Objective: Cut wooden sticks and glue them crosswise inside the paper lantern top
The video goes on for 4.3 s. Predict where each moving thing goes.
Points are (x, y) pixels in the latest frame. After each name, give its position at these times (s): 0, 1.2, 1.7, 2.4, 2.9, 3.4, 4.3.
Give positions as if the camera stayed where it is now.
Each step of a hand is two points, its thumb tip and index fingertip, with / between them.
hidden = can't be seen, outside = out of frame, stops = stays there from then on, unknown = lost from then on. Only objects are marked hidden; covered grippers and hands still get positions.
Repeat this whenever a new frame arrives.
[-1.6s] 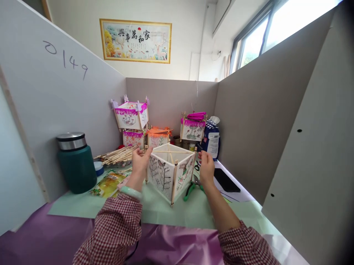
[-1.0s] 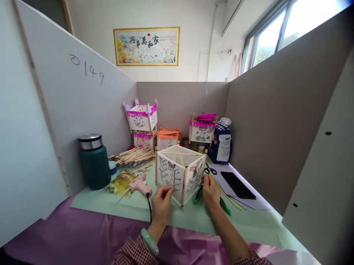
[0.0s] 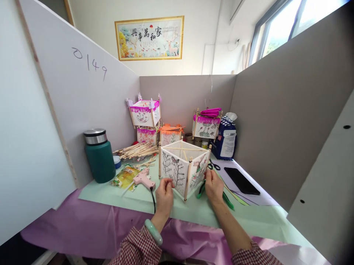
white paper lantern with bird and branch drawings: (184, 169) (183, 169) (182, 163) (182, 164) (180, 162) stops
left hand: (170, 182)/(172, 182) (170, 183)/(171, 181) (168, 182)/(169, 181) (166, 182)/(164, 178) (167, 183)/(167, 179) (171, 184)/(172, 182) (163, 156)/(160, 152)
right hand: (209, 170)/(205, 177) (188, 153)/(181, 149) (178, 148)/(180, 146) (180, 147)/(182, 144) (180, 140)/(184, 141) (177, 147)/(177, 144) (215, 150)/(211, 150)

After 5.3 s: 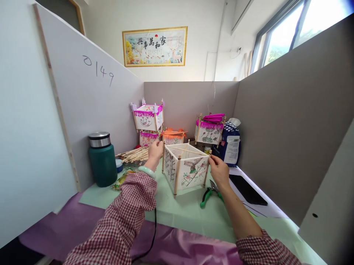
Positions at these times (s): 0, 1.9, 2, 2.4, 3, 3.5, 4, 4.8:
right hand: (210, 158)/(208, 155) (204, 149)/(204, 150) (204, 149)/(204, 152) (206, 154)/(207, 156) (194, 171)/(195, 172) (195, 178)/(196, 174) stops

